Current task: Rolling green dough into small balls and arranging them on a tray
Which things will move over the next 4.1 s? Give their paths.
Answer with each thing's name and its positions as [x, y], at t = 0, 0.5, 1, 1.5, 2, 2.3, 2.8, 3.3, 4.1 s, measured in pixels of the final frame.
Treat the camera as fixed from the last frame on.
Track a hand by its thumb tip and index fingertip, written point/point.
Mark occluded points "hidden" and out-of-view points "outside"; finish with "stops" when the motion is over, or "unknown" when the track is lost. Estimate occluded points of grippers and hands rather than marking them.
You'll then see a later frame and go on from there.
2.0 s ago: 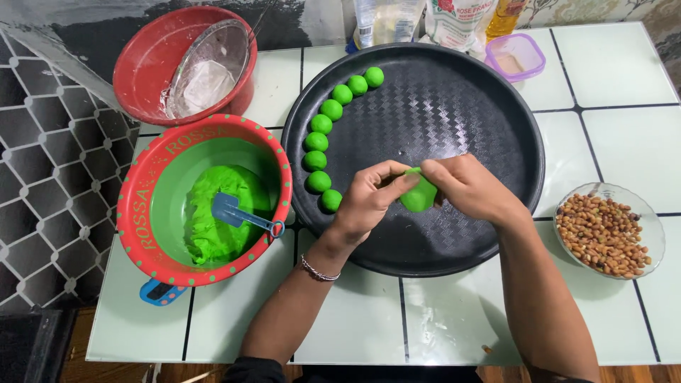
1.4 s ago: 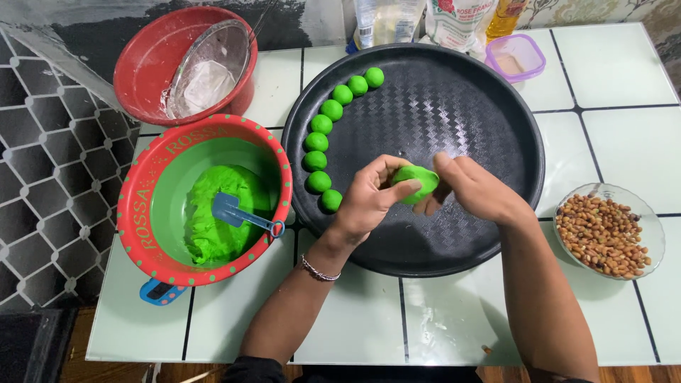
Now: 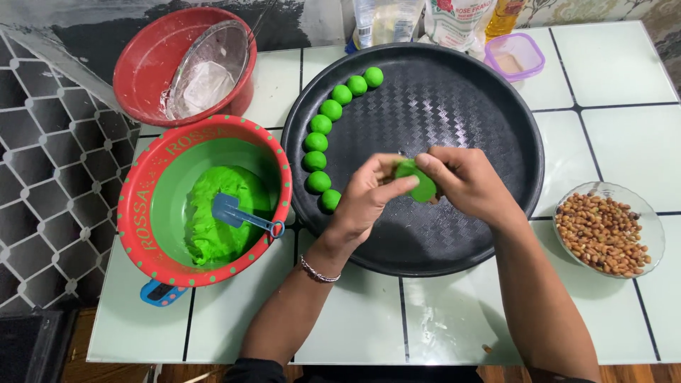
left hand: [417, 179]/[406, 158] [427, 198]/[419, 175] [416, 188]/[409, 164] [405, 172]/[408, 153] [421, 187]/[419, 172] [413, 180]/[403, 159] [403, 168]/[402, 167] [411, 175]/[412, 166] [406, 178]/[387, 144]
right hand: [419, 158]/[425, 187] [418, 165]/[429, 198] [416, 166]/[428, 199] [416, 167]/[429, 200] [420, 160]/[431, 192] [423, 160]/[433, 188] [418, 168]/[418, 183] [413, 168]/[414, 181] [412, 164]/[410, 175]

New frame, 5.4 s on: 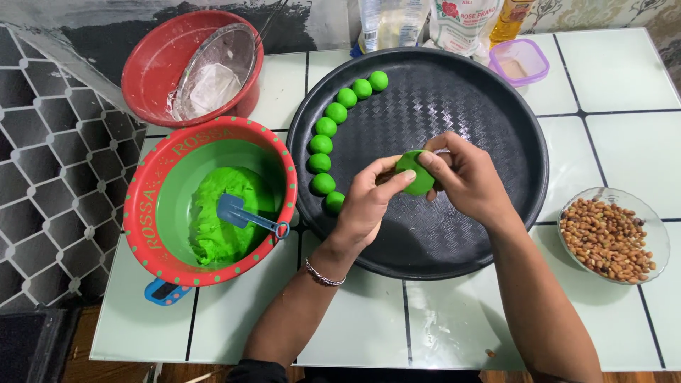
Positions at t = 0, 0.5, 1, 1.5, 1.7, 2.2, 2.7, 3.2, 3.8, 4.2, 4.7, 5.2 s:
flattened piece of green dough: [415, 173] [410, 181] [406, 197] [409, 196] [403, 199] [406, 188] [408, 169] [403, 180] [396, 190] [394, 180] stops
left hand: [417, 173]/[414, 158] [405, 169]/[410, 175] [406, 169]/[409, 171] [405, 177]/[405, 176] [408, 182]/[406, 180] [404, 179]/[401, 164] [400, 169]/[389, 151] [400, 169]/[401, 164] [396, 164]/[402, 170] [390, 163]/[390, 158] [394, 166]/[398, 165] [398, 171]/[397, 165]
right hand: [424, 158]/[420, 155] [426, 165]/[421, 183] [418, 175]/[415, 190] [419, 178]/[411, 181] [410, 184]/[408, 181] [403, 171]/[406, 188] [414, 158]/[407, 163] [411, 163]/[410, 181] [399, 175]/[403, 197] [407, 162]/[406, 189] [414, 156]/[408, 183] [413, 157]/[407, 188]

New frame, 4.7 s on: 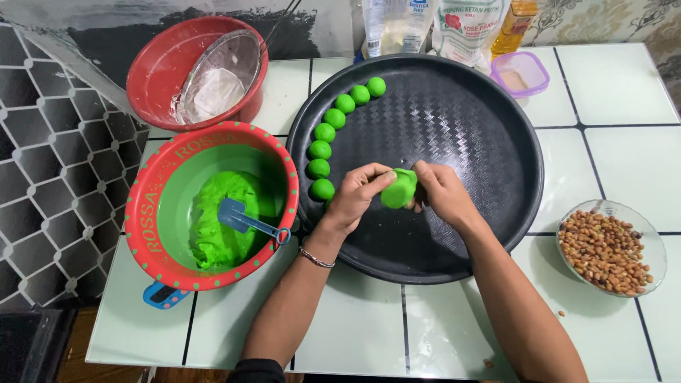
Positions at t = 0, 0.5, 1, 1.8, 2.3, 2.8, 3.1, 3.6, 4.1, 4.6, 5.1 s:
flattened piece of green dough: [398, 188] [397, 189] [392, 193] [397, 182] [404, 179] [405, 182] [401, 184] [420, 162] [421, 164] [400, 179] [398, 183]
left hand: [394, 175]/[399, 173] [398, 179]/[397, 174] [392, 174]/[396, 167] [397, 177]/[395, 166] [395, 180]/[396, 169] [399, 181]/[395, 178] [392, 179]/[392, 179] [408, 193]/[401, 200] [390, 182]/[391, 175] [393, 179]/[395, 179] [397, 181]/[397, 177]
right hand: [414, 165]/[408, 191] [413, 165]/[407, 197] [398, 180]/[400, 210] [406, 172]/[403, 191] [414, 167]/[402, 169] [409, 170]/[401, 178] [403, 173]/[397, 177] [437, 151]/[424, 153] [441, 154]/[426, 152] [414, 169]/[404, 174] [407, 176]/[408, 194]

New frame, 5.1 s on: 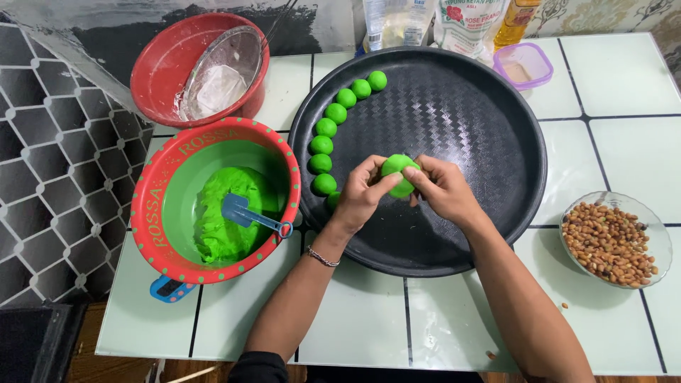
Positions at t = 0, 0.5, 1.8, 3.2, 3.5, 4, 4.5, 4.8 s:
left hand: [398, 174]/[398, 170] [374, 158]/[394, 161] [388, 164]/[392, 162] [389, 166]/[392, 168] [399, 175]/[399, 164] [398, 173]/[390, 153] [401, 173]/[403, 160] [384, 164]/[389, 163]
right hand: [408, 169]/[409, 187] [417, 158]/[410, 178] [415, 158]/[407, 167] [406, 167]/[398, 173] [419, 159]/[409, 162] [417, 163]/[415, 159] [416, 161]/[410, 166] [405, 168]/[408, 177]

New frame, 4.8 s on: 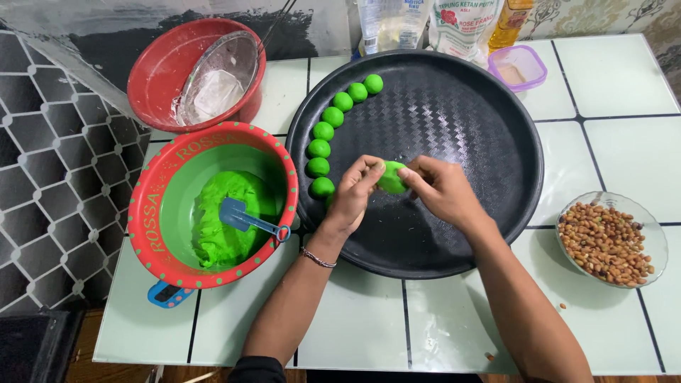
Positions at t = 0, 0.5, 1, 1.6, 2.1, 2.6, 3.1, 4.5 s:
left hand: [382, 166]/[386, 165] [374, 162]/[377, 162] [378, 165]/[379, 159] [388, 170]/[385, 157] [390, 170]/[387, 155] [383, 166]/[388, 163] [384, 165]/[391, 165] [398, 180]/[395, 167]

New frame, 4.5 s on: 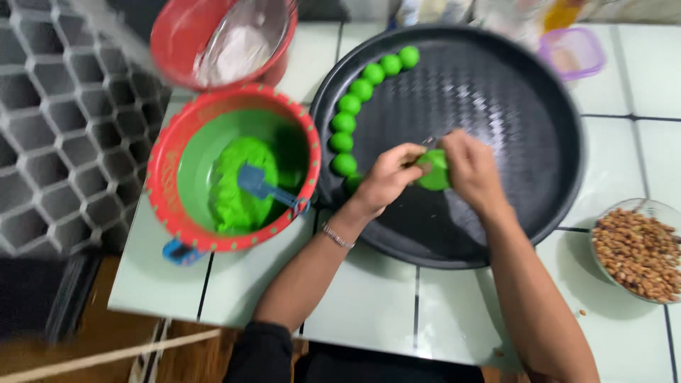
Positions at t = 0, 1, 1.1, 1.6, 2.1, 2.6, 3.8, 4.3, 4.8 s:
flattened piece of green dough: [433, 169] [431, 169] [440, 163] [426, 165] [417, 157] [424, 171] [411, 173] [438, 162] [412, 181]
left hand: [430, 166]/[428, 152] [433, 161]/[433, 155] [432, 157]/[427, 145] [424, 156]/[419, 150] [418, 149]/[413, 137] [424, 158]/[426, 154] [411, 156]/[405, 137] [420, 155]/[425, 156] [414, 149]/[416, 155]
right hand: [446, 138]/[440, 152] [445, 140]/[444, 155] [453, 138]/[453, 151] [449, 141]/[436, 150] [432, 152]/[430, 138] [436, 148]/[435, 160] [421, 159]/[417, 174] [449, 138]/[446, 157] [421, 163]/[422, 184]

